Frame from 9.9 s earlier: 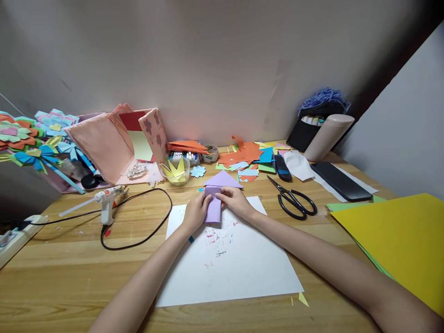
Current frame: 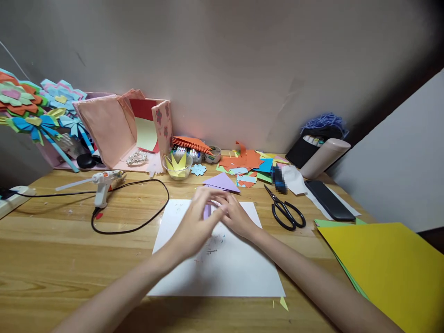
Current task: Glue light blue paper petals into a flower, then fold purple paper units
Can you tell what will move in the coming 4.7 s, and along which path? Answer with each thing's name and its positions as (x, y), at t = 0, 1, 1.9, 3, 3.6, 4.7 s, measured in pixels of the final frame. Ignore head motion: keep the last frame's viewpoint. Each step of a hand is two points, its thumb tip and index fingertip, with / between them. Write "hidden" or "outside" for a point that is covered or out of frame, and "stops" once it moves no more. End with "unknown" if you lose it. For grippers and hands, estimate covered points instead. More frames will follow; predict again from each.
purple paper square: (207, 211) (214, 209) (215, 213) stops
left hand: (217, 212)/(215, 202) (215, 197)/(217, 202) (217, 200)/(215, 206) (217, 203)/(217, 208) (219, 204)/(217, 212) (219, 202)/(217, 206)
right hand: (216, 211)/(211, 199) (220, 202)/(224, 208) (222, 200)/(224, 205) (220, 205)/(223, 209) (228, 195)/(230, 213) (219, 212)/(218, 215)

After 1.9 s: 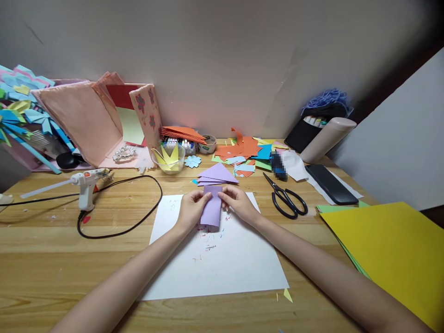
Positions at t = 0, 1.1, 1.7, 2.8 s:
right hand: (218, 193)/(221, 197) (216, 198)/(220, 203) (224, 188)/(228, 207) (215, 206)/(215, 209)

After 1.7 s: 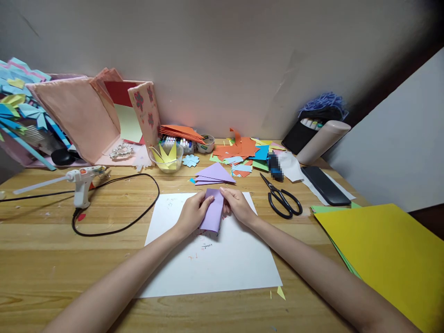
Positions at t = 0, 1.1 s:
right hand: (221, 187)/(224, 206) (212, 205)/(212, 208)

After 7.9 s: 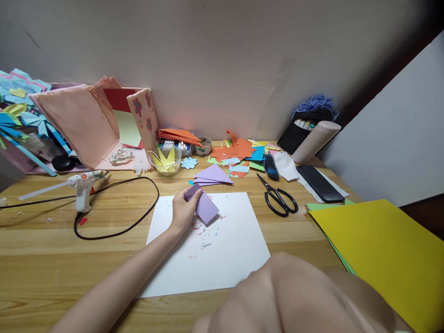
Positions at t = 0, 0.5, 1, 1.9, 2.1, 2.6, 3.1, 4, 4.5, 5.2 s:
purple paper square: (203, 205) (203, 206) (202, 206) (209, 205) (208, 202) (208, 202) (211, 200) (214, 194) (213, 195) (213, 189)
left hand: (201, 190)/(199, 190) (201, 190)/(199, 189) (200, 189)/(199, 190) (208, 196)/(208, 200) (204, 194)/(204, 199) (205, 194)/(205, 197) (199, 196)/(198, 199) (208, 195)/(208, 191) (217, 204)/(215, 191) (212, 198)/(211, 189)

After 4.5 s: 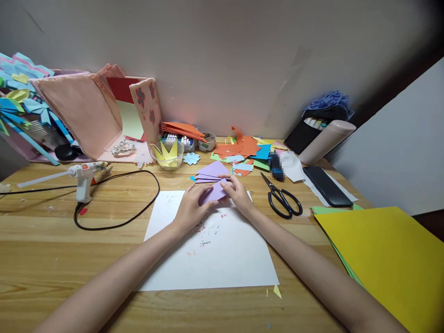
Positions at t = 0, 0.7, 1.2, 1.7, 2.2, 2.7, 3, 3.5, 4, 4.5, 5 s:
purple paper square: (214, 192) (215, 186) (212, 196) (206, 191) (205, 188) (208, 184) (208, 188) (210, 197) (211, 199) stops
left hand: (218, 202)/(217, 188) (214, 196)/(213, 186) (208, 192)/(208, 183) (207, 192)/(207, 182) (206, 189)/(205, 181) (198, 181)/(209, 179) (207, 190)/(204, 181) (210, 193)/(210, 189) (210, 191)/(210, 193) (209, 193)/(211, 195) (210, 193)/(212, 197)
right hand: (221, 183)/(219, 178) (217, 190)/(220, 172) (220, 185)/(221, 172) (226, 190)/(215, 188) (220, 191)/(214, 191) (220, 184)/(222, 192) (218, 187)/(219, 194) (218, 188)/(220, 188) (219, 186)/(220, 186) (219, 185)/(219, 182) (219, 185)/(219, 189)

